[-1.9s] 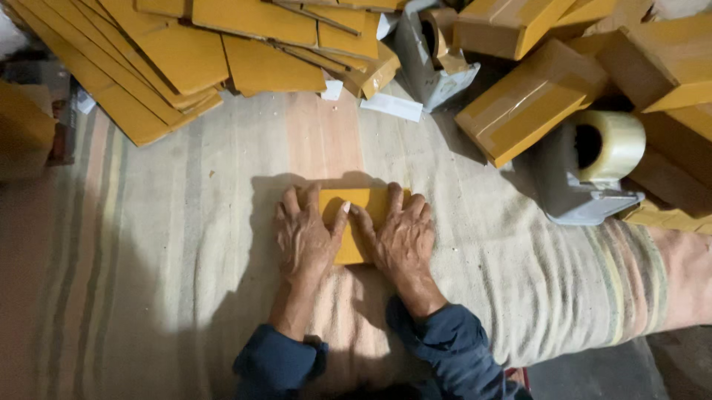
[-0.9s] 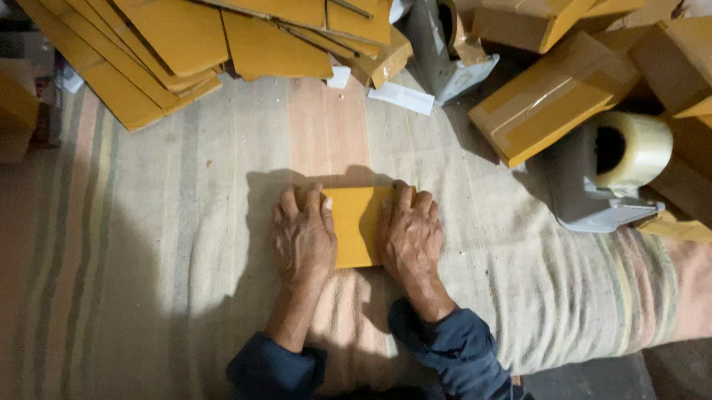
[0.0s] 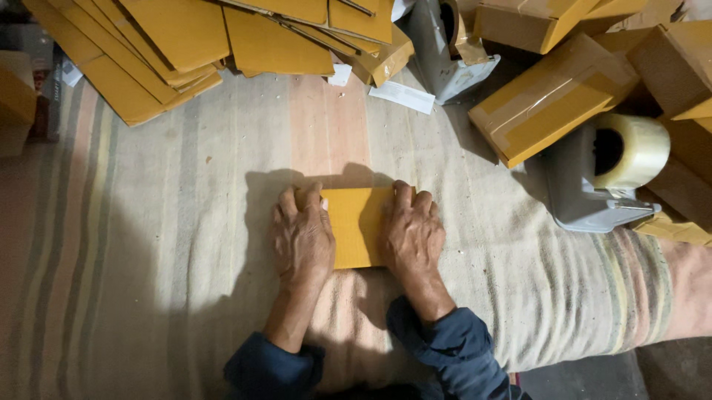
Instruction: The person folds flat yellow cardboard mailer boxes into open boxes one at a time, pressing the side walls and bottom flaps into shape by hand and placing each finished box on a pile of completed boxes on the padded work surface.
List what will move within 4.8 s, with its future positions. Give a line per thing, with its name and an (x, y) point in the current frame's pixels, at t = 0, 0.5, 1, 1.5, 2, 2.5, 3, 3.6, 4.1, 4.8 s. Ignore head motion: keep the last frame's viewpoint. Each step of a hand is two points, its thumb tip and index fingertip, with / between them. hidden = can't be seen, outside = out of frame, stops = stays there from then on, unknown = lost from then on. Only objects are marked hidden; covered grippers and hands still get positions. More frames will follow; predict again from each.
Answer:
small yellow cardboard box: (357, 228) (352, 225) (353, 221) (353, 218) (353, 217) (350, 218) (352, 218) (361, 211) (249, 126) hidden
left hand: (328, 207)/(314, 181) (325, 223)/(314, 184) (335, 197)/(320, 170) (323, 187)/(305, 164) (312, 190)/(294, 167) (335, 182)/(323, 177) (348, 274)/(341, 207) (340, 201)/(301, 169) (162, 137)/(123, 109) (279, 51)/(293, 72)
right hand: (390, 204)/(400, 187) (364, 205)/(383, 172) (370, 195)/(389, 161) (381, 186)/(395, 161) (389, 184)/(404, 157) (355, 183)/(362, 179) (360, 264)/(365, 188) (389, 253)/(395, 201) (437, 249)/(431, 194) (380, 257)/(388, 220)

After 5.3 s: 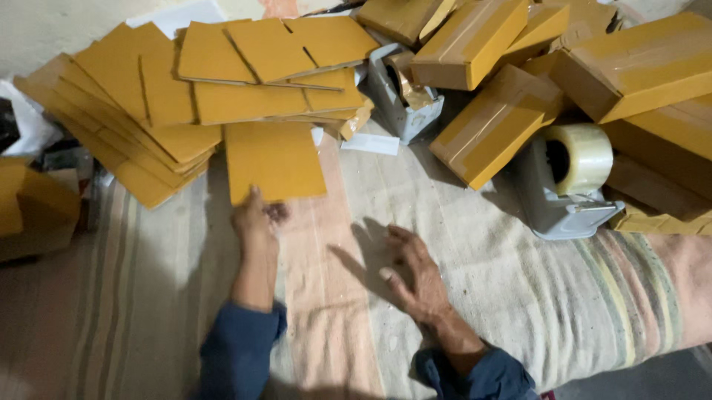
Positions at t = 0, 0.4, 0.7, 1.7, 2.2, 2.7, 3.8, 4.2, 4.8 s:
yellow cardboard mailer box: (273, 153) (310, 292) (309, 279) (341, 294) (350, 266) (347, 273) (339, 276) (343, 276) (349, 277)
left hand: (252, 174)/(269, 179) (242, 318)/(261, 330) (226, 299)/(243, 286) (249, 307)/(268, 262) (303, 243)/(297, 209) (310, 254)/(293, 218) (293, 268)/(304, 231) (261, 269)/(297, 231) (353, 251)/(333, 219)
right hand: (382, 271)/(387, 238) (413, 248)/(418, 216) (391, 237)/(400, 219) (433, 229)/(416, 197) (407, 225)/(404, 196) (401, 233)/(398, 205) (375, 262)/(390, 218) (283, 284)/(305, 228) (376, 243)/(389, 206)

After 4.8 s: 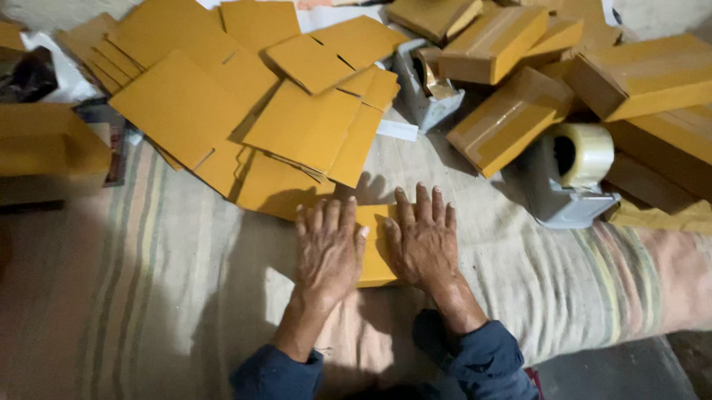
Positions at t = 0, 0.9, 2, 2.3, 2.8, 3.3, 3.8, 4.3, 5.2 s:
left hand: (366, 227)/(349, 196) (381, 211)/(368, 205) (346, 213)/(328, 220) (349, 217)/(328, 221) (341, 215)/(326, 224) (342, 217)/(327, 223) (345, 219)/(328, 209) (349, 247)/(330, 212) (365, 270)/(346, 231)
right hand: (388, 221)/(401, 189) (388, 225)/(394, 202) (368, 213)/(385, 198) (376, 207)/(393, 202) (395, 209)/(409, 189) (387, 210)/(401, 202) (390, 221)/(404, 187) (398, 234)/(410, 199) (374, 254)/(389, 211)

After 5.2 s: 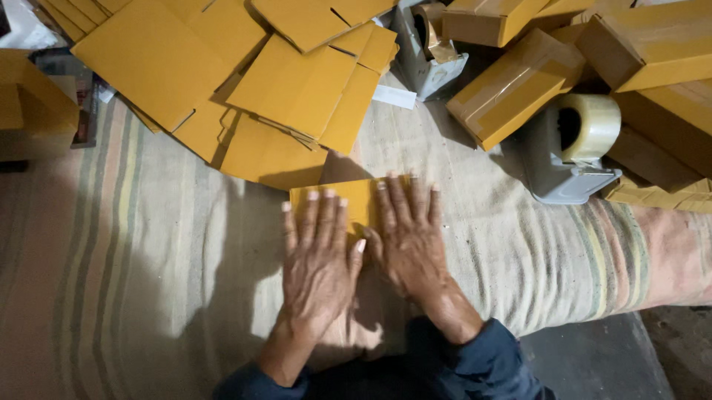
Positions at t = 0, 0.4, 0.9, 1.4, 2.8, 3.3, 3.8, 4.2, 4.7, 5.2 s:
left hand: (357, 243)/(338, 203) (341, 209)/(320, 179) (346, 195)/(320, 193) (348, 195)/(321, 191) (319, 235)/(316, 194) (321, 226)/(300, 201) (327, 235)/(303, 196) (314, 249)/(294, 196) (335, 216)/(315, 188) (357, 195)/(343, 192)
right hand: (366, 227)/(383, 183) (360, 200)/(377, 166) (372, 190)/(389, 180) (369, 192)/(391, 181) (400, 230)/(380, 196) (396, 219)/(416, 184) (389, 221)/(405, 183) (327, 226)/(345, 183) (356, 202)/(370, 168) (380, 208)/(397, 185)

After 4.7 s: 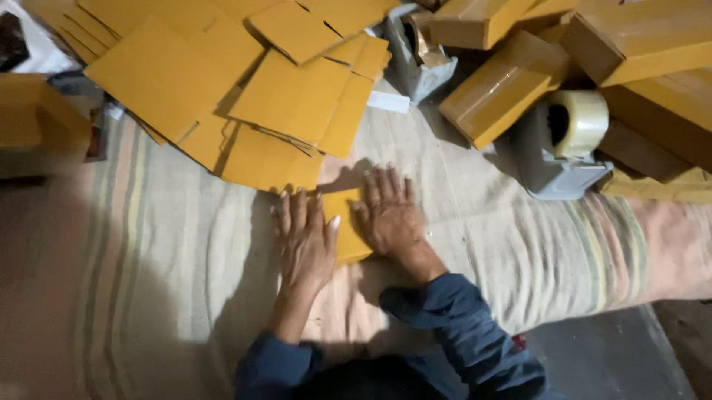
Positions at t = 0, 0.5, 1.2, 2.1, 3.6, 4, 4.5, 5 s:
left hand: (335, 219)/(315, 193) (356, 198)/(342, 196) (329, 195)/(318, 196) (333, 258)/(320, 212) (350, 280)/(343, 204) (345, 266)/(336, 211) (344, 218)/(327, 190) (336, 213)/(316, 192)
right hand: (356, 205)/(369, 172) (379, 210)/(395, 187) (359, 200)/(373, 193) (371, 247)/(388, 198) (366, 268)/(367, 192) (371, 269)/(366, 196) (353, 217)/(369, 187) (360, 213)/(377, 183)

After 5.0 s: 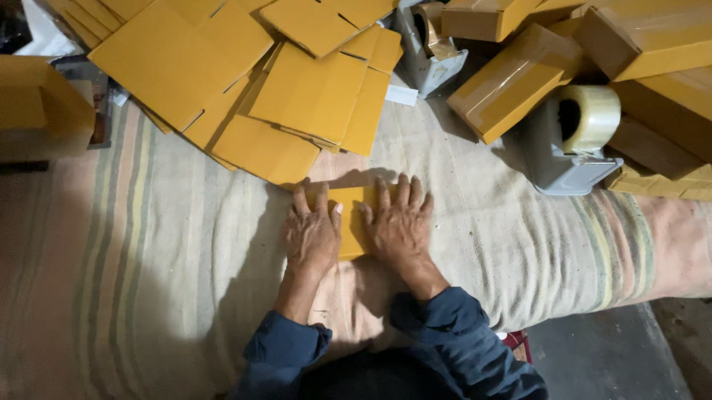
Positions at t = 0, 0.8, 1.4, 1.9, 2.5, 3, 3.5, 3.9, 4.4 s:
left hand: (341, 206)/(320, 184) (348, 202)/(328, 188) (343, 203)/(329, 188) (343, 201)/(329, 185) (346, 203)/(330, 187) (342, 200)/(328, 182) (339, 200)/(328, 181) (342, 203)/(330, 182) (344, 204)/(333, 176)
right hand: (365, 206)/(382, 176) (374, 198)/(383, 177) (378, 200)/(385, 177) (370, 200)/(385, 177) (364, 204)/(385, 180) (375, 197)/(384, 176) (377, 199)/(383, 176) (373, 208)/(388, 177) (387, 206)/(391, 175)

